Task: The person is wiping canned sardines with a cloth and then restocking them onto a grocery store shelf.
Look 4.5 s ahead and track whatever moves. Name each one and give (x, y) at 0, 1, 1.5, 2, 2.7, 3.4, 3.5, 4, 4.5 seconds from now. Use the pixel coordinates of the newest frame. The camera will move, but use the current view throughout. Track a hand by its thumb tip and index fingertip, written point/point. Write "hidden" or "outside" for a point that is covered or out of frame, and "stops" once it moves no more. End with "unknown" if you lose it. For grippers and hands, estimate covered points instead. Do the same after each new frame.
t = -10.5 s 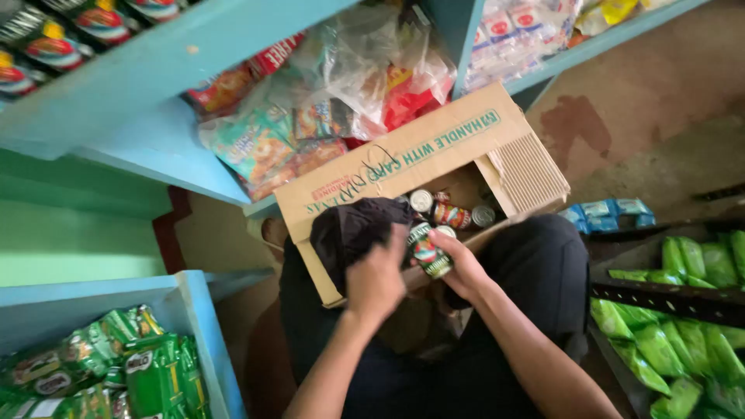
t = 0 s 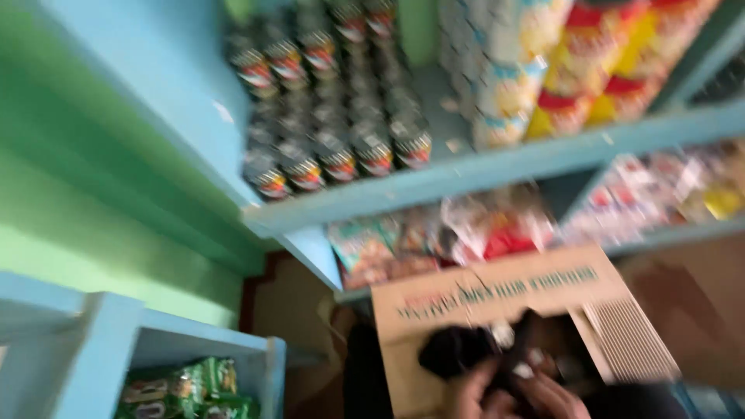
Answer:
black cloth: (477, 351) (432, 347) (437, 349) (439, 360) (442, 361) (449, 349) (447, 356) (474, 346) (480, 347)
green sardine can: hidden hidden hidden hidden hidden (536, 348) (517, 362) (481, 408) outside
left hand: (515, 377)/(505, 360) (402, 364)/(400, 360) (407, 366)/(405, 364) (410, 376)/(403, 365) (413, 378)/(405, 368) (419, 360)/(413, 350) (413, 360)/(412, 357) (490, 385)/(475, 408) (493, 377)/(481, 402)
right hand: outside/(507, 384) (508, 311)/(516, 310) (523, 324)/(531, 309) (503, 316)/(515, 307) (519, 320)/(526, 300) (577, 329)/(533, 323) (557, 339)/(510, 335) (485, 378)/(475, 391) (491, 383)/(474, 389)

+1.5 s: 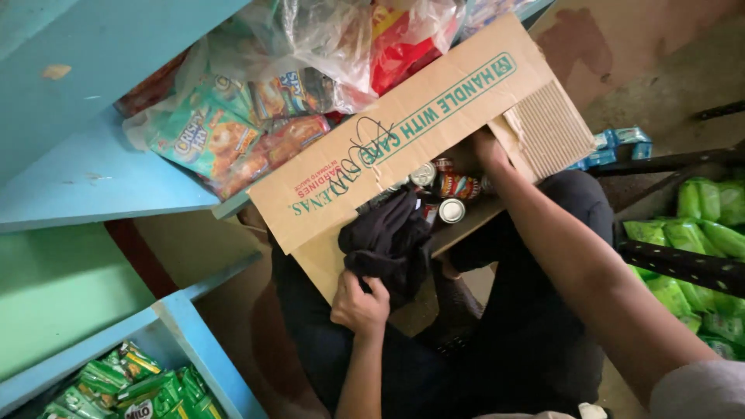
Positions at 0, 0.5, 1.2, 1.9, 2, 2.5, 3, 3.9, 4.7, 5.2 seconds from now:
black cloth: (388, 244) (394, 253) (397, 251) (400, 242) (401, 257) (427, 258) (434, 255) (434, 264) (435, 253) (438, 268)
green sardine can: hidden hidden hidden (493, 211) (475, 229) (451, 291) (453, 304) (451, 272) (462, 287) (467, 294)
left hand: (362, 277)/(359, 277) (370, 285)/(359, 277) (374, 283)/(362, 276) (372, 271)/(362, 260) (365, 280)/(363, 276) (458, 292)/(449, 323) (459, 279)/(453, 312) (485, 295)/(472, 323) (482, 288)/(471, 305) (488, 299)/(474, 324)
right hand: (465, 157)/(468, 137) (443, 158)/(452, 142) (460, 158)/(463, 131) (535, 169)/(485, 185) (513, 185)/(461, 205) (447, 261)/(441, 278) (454, 264)/(438, 274) (457, 258)/(443, 251) (460, 247)/(450, 263) (461, 259)/(454, 276)

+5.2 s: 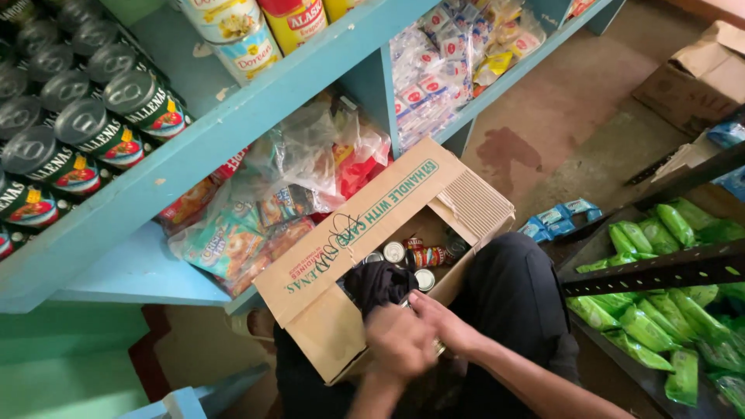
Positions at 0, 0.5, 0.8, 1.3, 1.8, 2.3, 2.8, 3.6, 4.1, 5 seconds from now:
black cloth: (380, 286) (366, 300) (372, 270) (375, 267) (378, 276) (385, 276) (381, 287) (379, 277) (375, 277) (381, 300)
green sardine can: (424, 328) (440, 281) (408, 289) (427, 307) (437, 293) (430, 323) (439, 319) (433, 335) (438, 333) (441, 319)
left hand: (420, 308)/(413, 331) (282, 310)/(313, 302) (433, 297)/(419, 325) (414, 286)/(413, 317) (395, 296)/(398, 331) (429, 317)/(425, 341) (351, 281)/(355, 307) (374, 284)/(377, 321) (411, 299)/(406, 322) (343, 321)/(336, 321)
right hand: (414, 297)/(412, 314) (445, 261)/(426, 255) (418, 284)/(407, 278) (425, 277)/(412, 291) (446, 261)/(420, 272) (428, 291)/(414, 313) (449, 285)/(424, 295) (435, 305)/(423, 303) (426, 302)/(408, 300) (413, 333)/(432, 288)

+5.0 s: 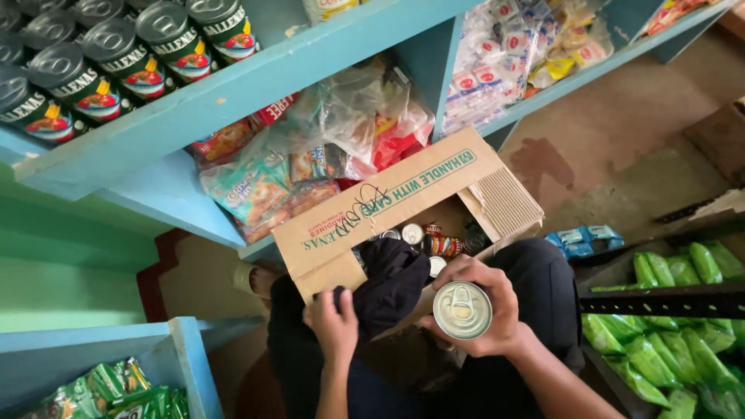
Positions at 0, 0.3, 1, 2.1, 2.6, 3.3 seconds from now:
black cloth: (388, 279) (396, 256) (393, 276) (389, 282) (394, 277) (394, 266)
green sardine can: (462, 311) (440, 306) (454, 324) (449, 326) (449, 345) (441, 297)
left hand: (347, 294)/(339, 293) (423, 311)/(412, 285) (438, 331)/(442, 311) (430, 333)/(436, 331) (435, 338)/(440, 333) (436, 299)/(442, 294)
right hand: (428, 319)/(460, 279) (435, 322)/(428, 282) (445, 348)/(432, 309) (434, 345)/(429, 312) (441, 376)/(432, 338) (458, 271)/(436, 284)

